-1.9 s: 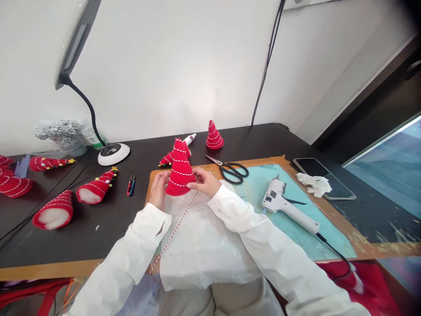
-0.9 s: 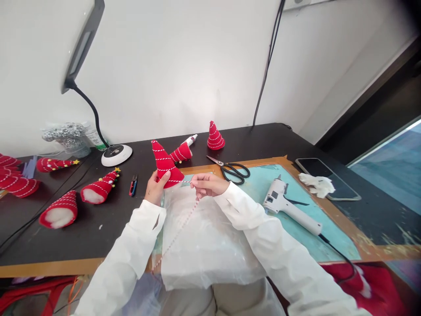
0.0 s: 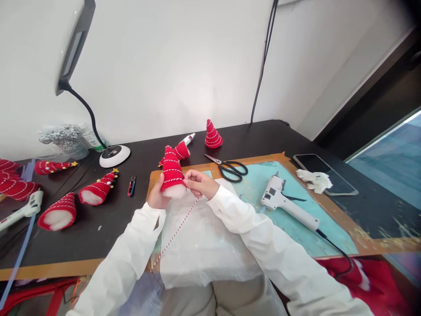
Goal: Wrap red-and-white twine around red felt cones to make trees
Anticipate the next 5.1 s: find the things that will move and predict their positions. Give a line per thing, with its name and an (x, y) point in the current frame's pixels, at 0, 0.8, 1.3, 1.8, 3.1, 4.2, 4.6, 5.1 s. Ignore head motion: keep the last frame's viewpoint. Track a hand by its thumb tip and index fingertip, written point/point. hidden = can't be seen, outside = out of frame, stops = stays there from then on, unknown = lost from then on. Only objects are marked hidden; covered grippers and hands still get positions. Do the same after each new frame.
red felt cone: (172, 174) (164, 171) (162, 170) (166, 170) (172, 171) (170, 176) stops
left hand: (163, 171)/(176, 171) (165, 176)/(173, 170) (160, 177)/(167, 171) (160, 177)/(173, 168) (159, 171)/(157, 158) (154, 169)/(149, 157) stops
right hand: (183, 180)/(187, 180) (182, 191)/(186, 187) (182, 186)/(187, 186) (180, 185)/(188, 178) (185, 181)/(191, 180) (186, 181)/(192, 181) (190, 179)/(194, 179) (193, 187)/(189, 187)

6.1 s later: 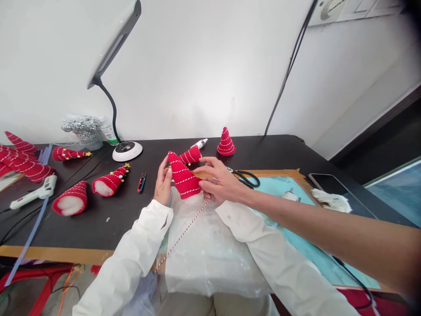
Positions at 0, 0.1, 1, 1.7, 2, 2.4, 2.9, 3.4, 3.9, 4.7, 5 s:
red felt cone: (184, 177) (184, 177) (185, 179) (183, 178) (183, 178) (183, 179) (190, 170) (189, 168) (190, 167) (181, 166) (182, 166)
left hand: (170, 168)/(167, 157) (170, 168)/(167, 157) (171, 168)/(167, 157) (170, 168)/(171, 161) (172, 169)/(175, 165) (170, 168)/(180, 168) (189, 181)/(186, 174) (189, 185)/(186, 169) (185, 175)/(186, 174) (187, 176)/(182, 171) (187, 177)/(180, 171)
right hand: (200, 182)/(193, 175) (195, 179)/(189, 171) (176, 161)/(174, 155) (189, 160)/(185, 152) (199, 176)/(202, 181) (199, 183)/(202, 184) (203, 179)/(205, 180) (200, 180)/(202, 180) (201, 180)/(202, 180) (194, 188)/(200, 182) (195, 187)/(196, 189)

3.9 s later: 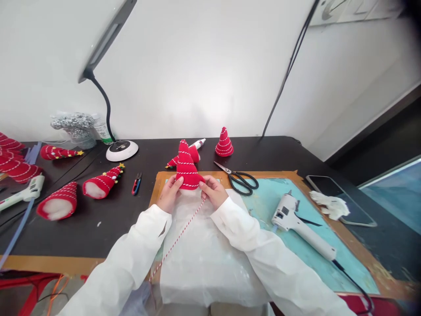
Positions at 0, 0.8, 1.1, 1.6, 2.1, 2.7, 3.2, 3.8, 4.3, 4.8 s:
red felt cone: (187, 169) (177, 168) (178, 168) (180, 169) (184, 169) (189, 173) (189, 177) (179, 168) (184, 171) (187, 175)
red-and-white twine: (185, 227) (182, 230) (183, 229) (184, 226) (184, 229) (183, 229) (183, 230) (184, 230) (191, 240) (193, 239)
left hand: (182, 177)/(183, 176) (184, 178)/(178, 173) (183, 180)/(176, 173) (186, 180)/(178, 174) (183, 181)/(180, 173) (187, 185)/(185, 173) (188, 185)/(183, 174) (185, 182)/(171, 167) (189, 186)/(173, 168) (188, 188)/(175, 168)
right hand: (198, 183)/(199, 182) (191, 191)/(197, 184) (191, 190)/(193, 191) (195, 187)/(201, 185) (195, 187)/(200, 183) (196, 189)/(198, 183) (193, 192)/(192, 187) (200, 182)/(193, 190) (197, 186)/(188, 192) (199, 186)/(189, 199)

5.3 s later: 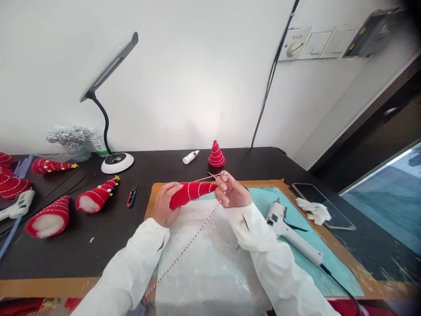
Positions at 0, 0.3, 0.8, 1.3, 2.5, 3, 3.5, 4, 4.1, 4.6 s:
red felt cone: (191, 192) (173, 178) (184, 186) (191, 197) (187, 189) (188, 187) (190, 202) (188, 205) stops
red-and-white twine: (197, 233) (203, 232) (185, 244) (193, 235) (193, 236) (193, 236) (190, 243) stops
left hand: (181, 201)/(181, 185) (177, 192)/(164, 178) (178, 198)/(175, 183) (181, 202)/(188, 192) (175, 199)/(181, 188) (187, 201)/(179, 187) (183, 193)/(180, 192) (182, 194)/(182, 188) (182, 194)/(181, 188) (185, 197)/(185, 189)
right hand: (226, 175)/(223, 181) (238, 171)/(232, 182) (180, 202)/(186, 199) (203, 188)/(207, 194) (198, 185)/(197, 190) (199, 185)/(197, 193) (194, 193)/(195, 204) (190, 199)/(191, 210) stops

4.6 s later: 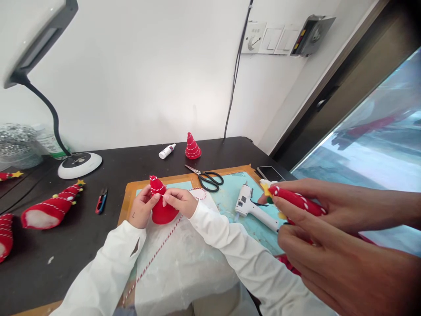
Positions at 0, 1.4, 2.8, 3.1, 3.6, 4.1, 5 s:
red felt cone: (162, 202) (150, 188) (156, 189) (157, 189) (156, 194) (162, 201) (165, 205)
red-and-white twine: (164, 241) hidden (162, 243) (161, 242) (162, 241) (163, 242) (158, 248)
left hand: (160, 193)/(160, 185) (156, 192)/(150, 181) (161, 193)/(156, 182) (161, 192)/(156, 182) (161, 191)/(155, 179) (160, 193)/(161, 183) (164, 193)/(164, 186)

